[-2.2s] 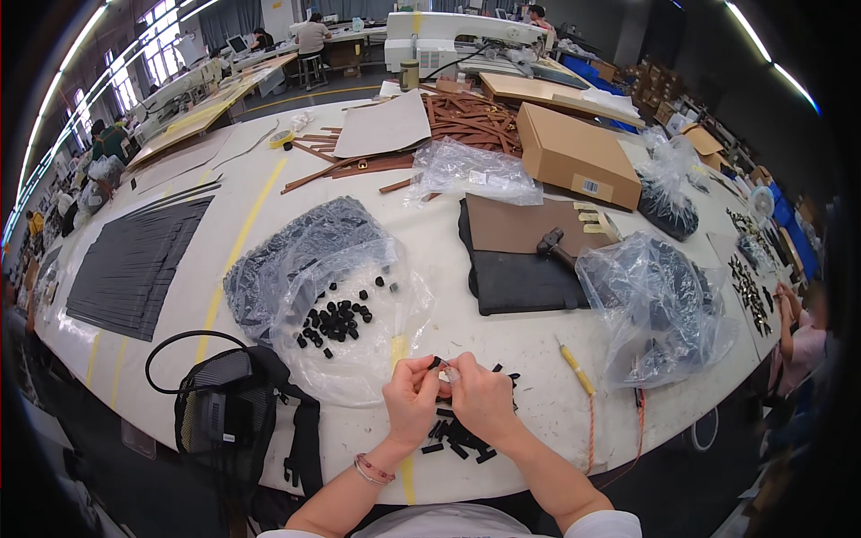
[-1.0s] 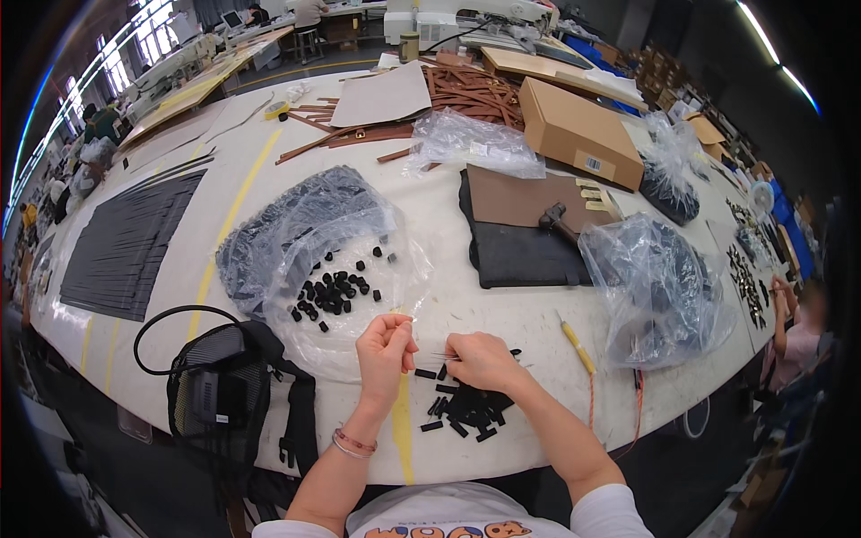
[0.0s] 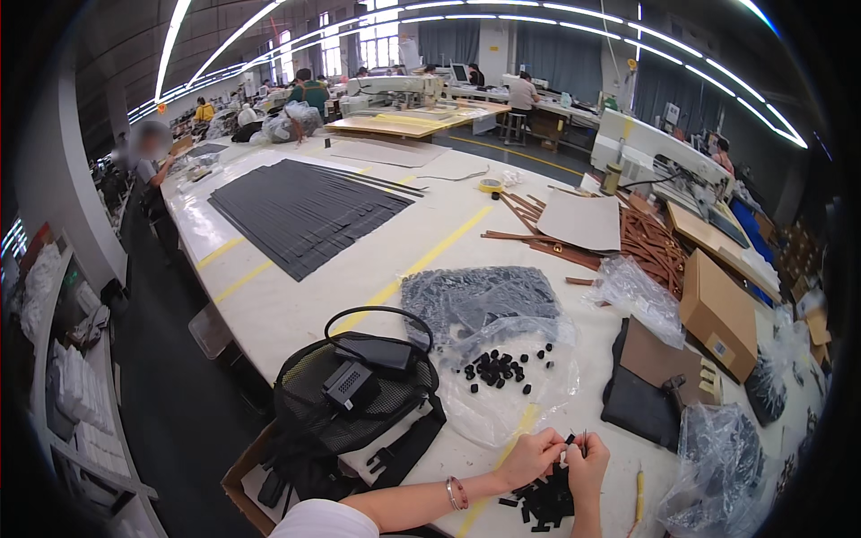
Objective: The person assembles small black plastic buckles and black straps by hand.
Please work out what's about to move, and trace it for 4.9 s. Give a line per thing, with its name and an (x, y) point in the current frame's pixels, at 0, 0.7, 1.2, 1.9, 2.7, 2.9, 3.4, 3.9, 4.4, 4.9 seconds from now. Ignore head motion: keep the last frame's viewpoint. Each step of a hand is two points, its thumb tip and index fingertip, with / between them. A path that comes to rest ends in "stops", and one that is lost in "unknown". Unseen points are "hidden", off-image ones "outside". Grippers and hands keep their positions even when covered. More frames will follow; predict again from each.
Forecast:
metal tweezers: (584, 443) (573, 454) (588, 443) (575, 454) (569, 448) (559, 446) (555, 451) (553, 454) (564, 444) (574, 449)
small black strap loop: (569, 440) (567, 455) (567, 458) (555, 461) (549, 446) (548, 441) (547, 444) (545, 447) (558, 436) (559, 448)
left hand: (562, 445)/(561, 447) (560, 441)/(558, 451) (565, 453)/(561, 455) (549, 459)/(548, 457) (548, 440)/(551, 436) (546, 437)/(552, 434) (544, 438)/(553, 441) (543, 446)/(552, 447) (551, 436)/(553, 432) (554, 442)/(556, 441)
right hand: (571, 449)/(571, 449) (569, 453)/(569, 452) (572, 457)/(572, 450) (563, 464)/(562, 460) (565, 450)/(561, 449) (562, 451)/(555, 451) (557, 456)/(552, 456) (550, 458)/(548, 458) (566, 447)/(570, 446) (563, 456)/(561, 451)

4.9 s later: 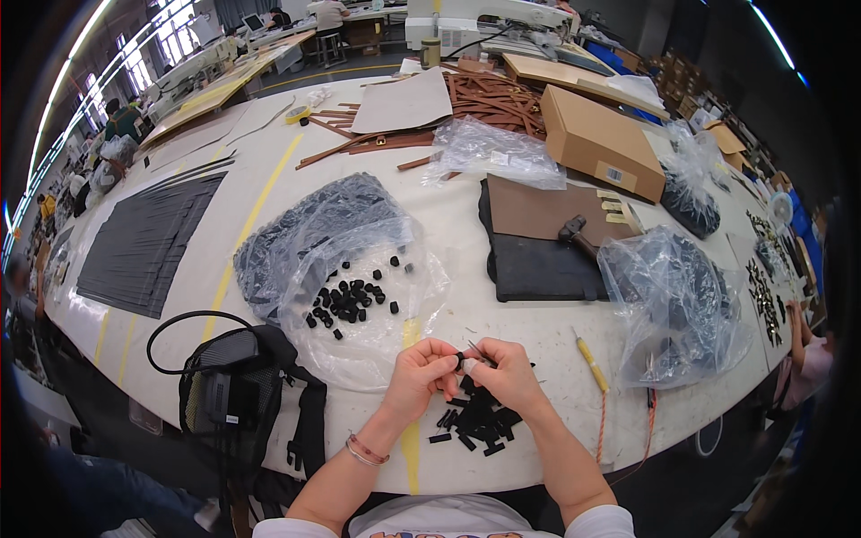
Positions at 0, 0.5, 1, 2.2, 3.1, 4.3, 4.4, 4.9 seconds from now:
metal tweezers: (480, 352) (500, 344) (486, 347) (526, 332) (564, 353) (541, 347) (554, 345) (543, 358)
small black strap loop: (460, 359) (480, 353) (470, 361) hidden hidden hidden hidden hidden
pile of short black strips: (479, 416) (479, 416) (479, 416) (479, 416) (479, 416) (495, 402) (493, 400) (496, 382)
left hand: (450, 357)/(453, 354) (472, 362)/(469, 353) (466, 371)/(462, 365) (408, 350)/(411, 337) (430, 378)/(423, 381) (501, 421)/(505, 391) (508, 439)/(524, 402) (495, 431)/(504, 382)
right hand: (470, 366)/(467, 360) (490, 354)/(491, 357) (479, 358)/(479, 362) (516, 325)/(514, 320) (557, 354)/(557, 346) (544, 356)/(540, 346) (551, 350)/(547, 341) (543, 370)/(539, 356)

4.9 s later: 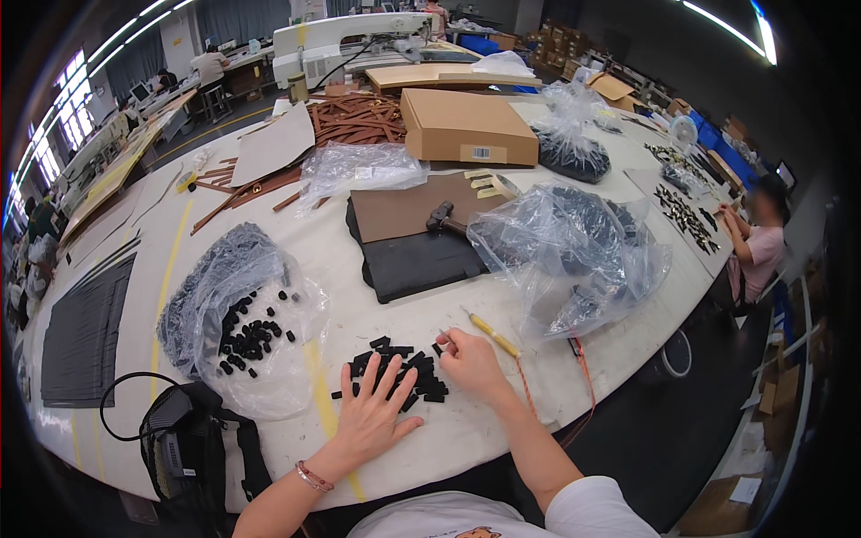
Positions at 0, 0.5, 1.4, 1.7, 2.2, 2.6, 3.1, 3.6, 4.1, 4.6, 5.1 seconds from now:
metal tweezers: (449, 343) (437, 347) (383, 358) (388, 368) (381, 371) (370, 385) (386, 380) (386, 383) (390, 366) (395, 364) (382, 368)
small black strap loop: (437, 350) (417, 351) (368, 365) (372, 368) (367, 369) (361, 380) (373, 379) (373, 382) (379, 387) (381, 390) (373, 371)
left hand: (423, 422)/(414, 375) (405, 365)/(401, 353) (368, 370)/(370, 369) (372, 370)/(372, 373) (363, 370)/(360, 371) (349, 362)/(358, 372) (368, 379)/(373, 378) (370, 380)/(374, 378) (380, 387)/(381, 390) (379, 389)/(379, 390) (381, 380)/(374, 378)
right hand: (452, 353)/(446, 342) (429, 359)/(426, 352) (386, 372)/(381, 369) (390, 374)/(386, 363) (382, 377)/(381, 365) (372, 388)/(372, 373) (384, 382)/(383, 374) (384, 383)/(384, 377) (387, 384)/(386, 383) (396, 397)/(393, 388) (382, 378)/(388, 371)

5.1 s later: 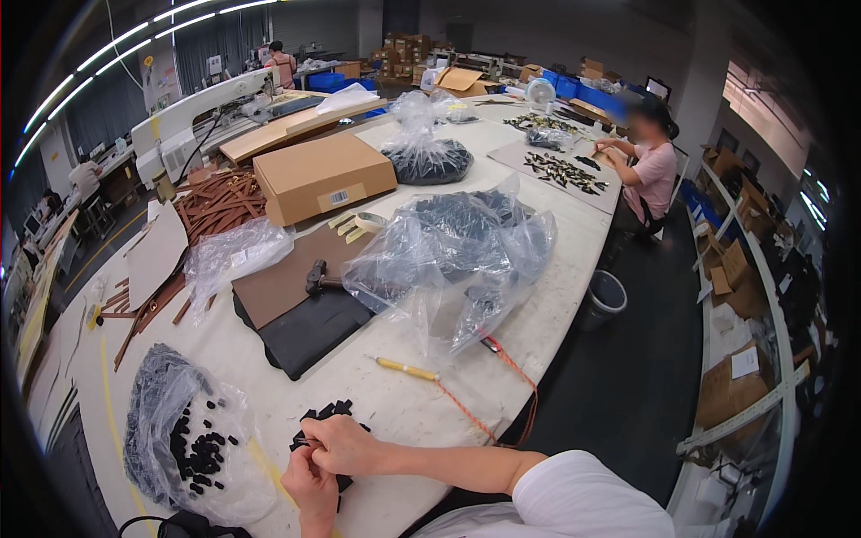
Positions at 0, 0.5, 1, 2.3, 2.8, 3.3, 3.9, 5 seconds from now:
metal tweezers: (315, 443) (329, 427) (330, 451) (315, 438) (327, 430) (387, 438) (343, 426) (337, 438)
small black strap loop: hidden hidden hidden hidden hidden (383, 448) (326, 441) (328, 446)
left hand: (322, 452)/(314, 453) (310, 450)/(306, 446) (313, 459)/(309, 452) (302, 447)/(295, 443) (318, 449)/(311, 444) (240, 452)/(233, 443) (305, 444)/(313, 441) (323, 449)/(323, 448)
right hand: (319, 451)/(321, 443) (331, 436)/(332, 434) (332, 452)/(335, 455) (315, 440)/(317, 435) (325, 439)/(326, 437) (395, 442)/(395, 436) (330, 443)/(328, 437) (332, 445)/(327, 437)

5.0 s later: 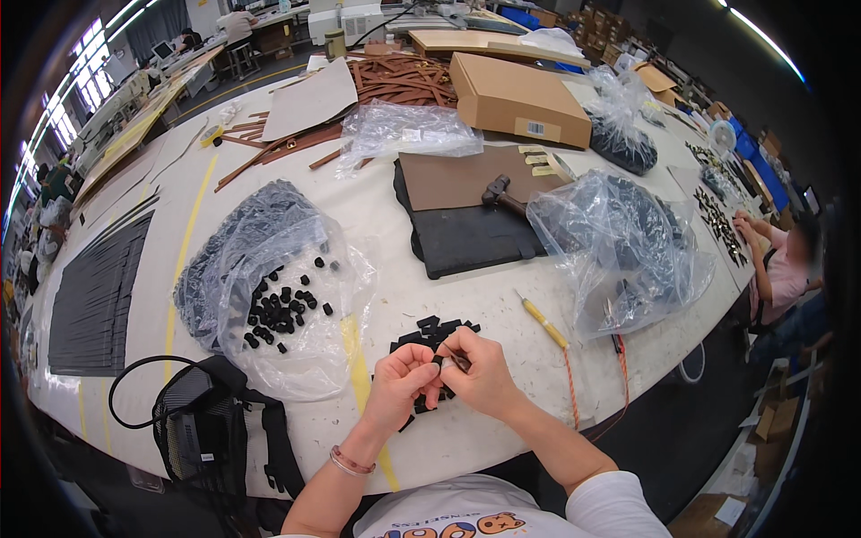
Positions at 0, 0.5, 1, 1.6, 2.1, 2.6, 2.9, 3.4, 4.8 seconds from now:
metal tweezers: (456, 359) (459, 357) (446, 356) (442, 359) (442, 374) (438, 363) (440, 351) (448, 332) (445, 336)
small black strap loop: (437, 362) (445, 379) (437, 361) (433, 365) (430, 371) (428, 368) (428, 347) (330, 308) (330, 308)
left hand: (434, 364)/(434, 363) (437, 376)/(435, 376) (433, 365)/(429, 365) (423, 365)/(436, 359) (420, 369)/(433, 364) (419, 366)/(429, 360) (426, 356)/(420, 349) (360, 333)/(348, 320) (407, 341)/(414, 347)
right hand: (445, 364)/(446, 354) (457, 378)/(454, 374) (445, 363)/(451, 358) (446, 373)/(443, 377) (444, 378)/(444, 386) (442, 375)/(445, 378) (445, 352)/(449, 351) (443, 341)/(443, 330) (432, 346)/(430, 338)

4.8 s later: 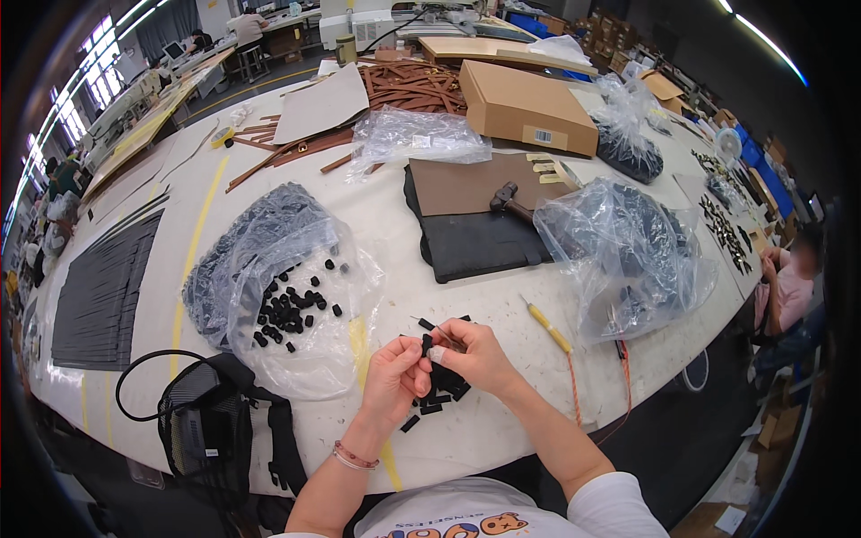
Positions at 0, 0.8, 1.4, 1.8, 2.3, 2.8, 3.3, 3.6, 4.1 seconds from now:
metal tweezers: (449, 339) (440, 356) (449, 347) (453, 346) (446, 347) (435, 366) (431, 356) (433, 348) (449, 346)
small black strap loop: (426, 344) (429, 355) (436, 361) (439, 373) (427, 354) (422, 365) (421, 353) (420, 341) (332, 315)
left hand: (413, 343)/(419, 349) (425, 352)/(423, 357) (433, 364)/(432, 364) (433, 372)/(431, 373) (417, 355)/(414, 354) (414, 364)/(422, 358) (414, 354)/(420, 349) (419, 352)/(415, 345) (353, 331)/(342, 320)
right hand: (437, 348)/(435, 341) (437, 354)/(438, 349) (446, 361)/(437, 352) (447, 371)/(452, 369) (442, 355)/(440, 354) (438, 374)/(435, 376) (437, 360)/(438, 358) (442, 349)/(440, 345) (445, 359)/(450, 346)

